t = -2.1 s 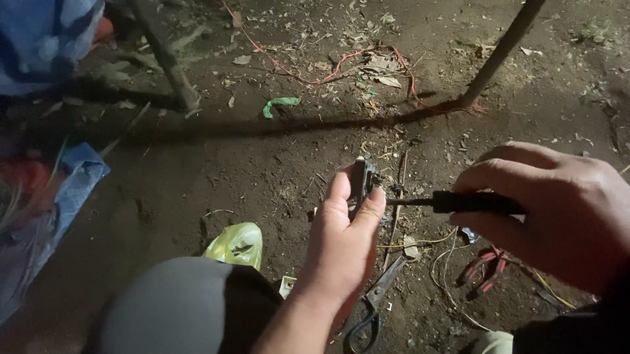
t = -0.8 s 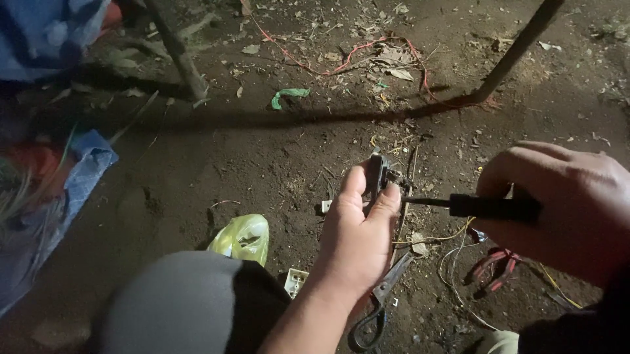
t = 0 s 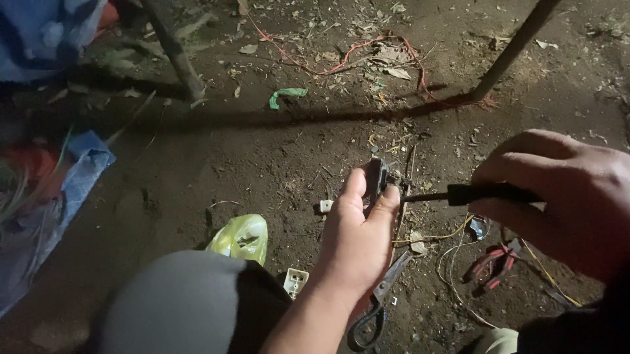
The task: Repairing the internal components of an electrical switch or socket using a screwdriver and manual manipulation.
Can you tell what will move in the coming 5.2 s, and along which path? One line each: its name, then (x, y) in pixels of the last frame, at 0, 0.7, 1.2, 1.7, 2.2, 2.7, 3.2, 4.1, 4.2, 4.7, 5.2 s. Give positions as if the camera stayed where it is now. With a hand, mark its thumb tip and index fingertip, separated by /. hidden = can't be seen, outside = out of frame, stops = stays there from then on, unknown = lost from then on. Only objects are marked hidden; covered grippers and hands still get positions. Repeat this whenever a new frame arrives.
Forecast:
black electrical socket: (377, 190) (377, 192) (377, 194) (378, 193) (379, 192) (379, 193) (378, 195) (372, 188) (368, 182) (364, 171) (365, 172)
black-handled screwdriver: (465, 195) (466, 201) (467, 209) (468, 209) (468, 208) (468, 207) (468, 206) (461, 206) (458, 199) (455, 191) (458, 182)
left hand: (391, 187)/(395, 189) (392, 192)/(397, 192) (392, 195)/(396, 195) (395, 195)/(399, 187) (397, 195)/(400, 187) (397, 196)/(399, 193) (396, 198)/(399, 194) (389, 188)/(392, 181) (385, 183)/(388, 179) (383, 171)/(386, 163) (375, 175)/(389, 175)
right hand: (485, 207)/(485, 195) (486, 217)/(491, 202) (492, 231)/(491, 207) (490, 240)/(482, 197) (484, 224)/(470, 201) (485, 215)/(477, 207) (478, 213)/(476, 207) (477, 235)/(477, 205) (472, 223)/(474, 199) (476, 203)/(473, 199) (473, 205)/(472, 184)

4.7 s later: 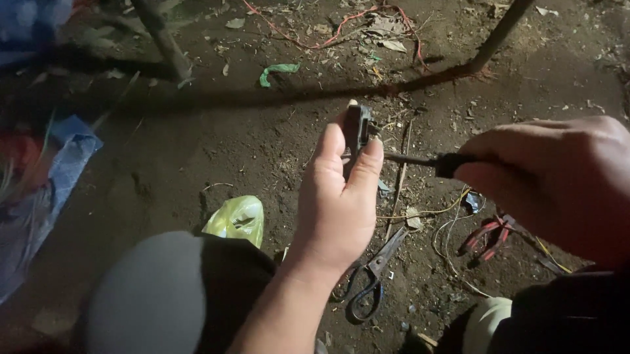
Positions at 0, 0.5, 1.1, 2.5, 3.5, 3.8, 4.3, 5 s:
black electrical socket: (356, 147) (357, 147) (362, 142) (358, 145) (366, 146) (367, 147) (369, 145) (369, 143)
black-handled screwdriver: (452, 165) (454, 155) (463, 152) (461, 157) (464, 166) (465, 169) stops
left hand: (376, 146)/(379, 138) (367, 149)/(382, 149) (375, 154)/(386, 154) (374, 148)/(387, 140) (381, 155)/(390, 152) stops
right hand: (473, 177)/(470, 174) (471, 179)/(469, 157) (483, 169)/(474, 150) (476, 176)/(480, 156) (483, 180)/(472, 171) (476, 191)/(481, 171) (477, 197)/(475, 182) (470, 191)/(473, 181)

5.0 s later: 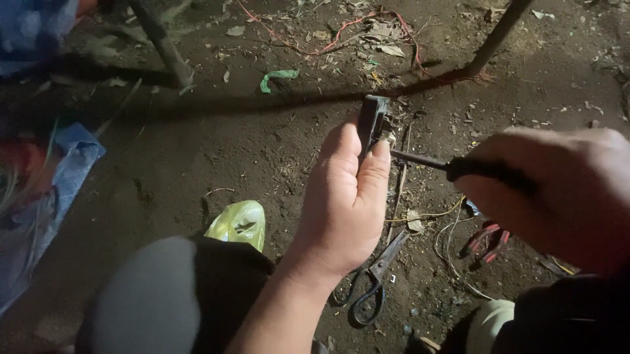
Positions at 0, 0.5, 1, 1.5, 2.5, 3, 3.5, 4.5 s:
black electrical socket: (368, 141) (369, 138) (347, 145) (349, 144) (355, 137) (351, 134) (353, 145) (354, 148)
black-handled screwdriver: (462, 169) (461, 162) (427, 166) (432, 163) (439, 170) (437, 161) (442, 174) (445, 173)
left hand: (381, 152)/(386, 148) (381, 147)/(386, 145) (359, 151)/(363, 160) (359, 149)/(364, 161) (365, 149)/(370, 153) (362, 146)/(370, 150) (364, 157)/(369, 162) (367, 155)/(375, 164)
right hand: (470, 188)/(473, 178) (474, 175)/(471, 165) (444, 185)/(434, 167) (448, 184)/(442, 166) (456, 184)/(446, 182) (450, 185)/(447, 162) (456, 202)/(457, 173) (468, 207)/(462, 170)

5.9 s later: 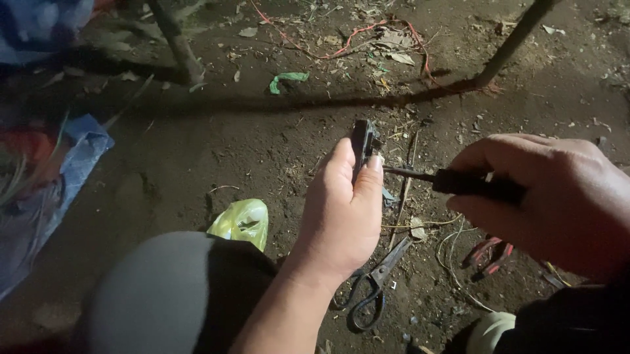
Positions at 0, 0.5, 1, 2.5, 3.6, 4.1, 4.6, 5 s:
black electrical socket: (361, 154) (360, 155) (360, 155) (360, 159) (367, 163) (370, 162) (381, 170) (379, 174)
black-handled screwdriver: (449, 182) (446, 182) (447, 182) (447, 179) (454, 185) (453, 191) (462, 196) (458, 206)
left hand: (374, 164)/(376, 174) (370, 164)/(374, 173) (371, 165)/(373, 173) (370, 169)/(375, 173) (379, 175)/(386, 175) (381, 173)/(387, 162) (388, 183)/(391, 165) (383, 182)/(388, 182)
right hand: (468, 212)/(457, 180) (465, 212)/(454, 180) (467, 212)/(453, 182) (468, 207)/(463, 169) (466, 205)/(460, 189) (468, 212)/(465, 190) (475, 212)/(468, 213) (458, 224)/(447, 206)

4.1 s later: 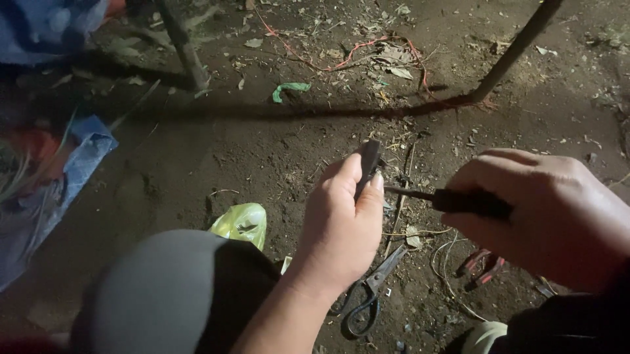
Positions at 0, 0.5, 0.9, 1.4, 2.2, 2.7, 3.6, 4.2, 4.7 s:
black electrical socket: (366, 171) (377, 179) (375, 183) (359, 173) (358, 171) (367, 173) (368, 170) (373, 171) (379, 174)
black-handled screwdriver: (446, 201) (455, 207) (450, 215) (438, 197) (440, 199) (448, 200) (449, 198) (454, 202) (460, 207)
left hand: (377, 182)/(383, 172) (383, 192)/(386, 175) (379, 191)/(384, 191) (369, 183)/(374, 186) (369, 182)/(374, 180) (375, 185)/(379, 173) (377, 182)/(382, 174) (382, 183)/(387, 179) (390, 186)/(397, 169)
right hand: (460, 222)/(457, 200) (467, 221)/(460, 223) (450, 233)/(440, 215) (451, 216)/(438, 192) (465, 226)/(455, 193) (465, 216)/(452, 202) (462, 217)/(452, 193) (464, 221)/(459, 197) (474, 226)/(466, 210)

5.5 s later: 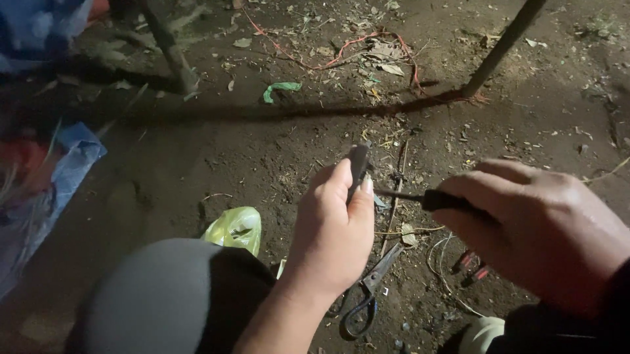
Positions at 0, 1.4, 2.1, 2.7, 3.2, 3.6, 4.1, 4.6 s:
black electrical socket: (357, 174) (356, 175) (357, 172) (345, 170) (349, 172) stops
black-handled screwdriver: (437, 201) (434, 204) (438, 199) (439, 178) (437, 181) stops
left hand: (367, 187)/(371, 176) (363, 188)/(367, 182) (366, 184)/(369, 182) (341, 154)/(350, 147) (341, 157)/(350, 153) (348, 161)/(357, 154) (354, 161)/(365, 158) (358, 165)/(370, 165)
right hand: (449, 219)/(443, 198) (447, 236)/(450, 207) (445, 232)/(445, 201) (449, 208)/(446, 176) (448, 210)/(445, 177) (445, 210)/(440, 181) (455, 208)/(442, 175) (454, 210)/(441, 181)

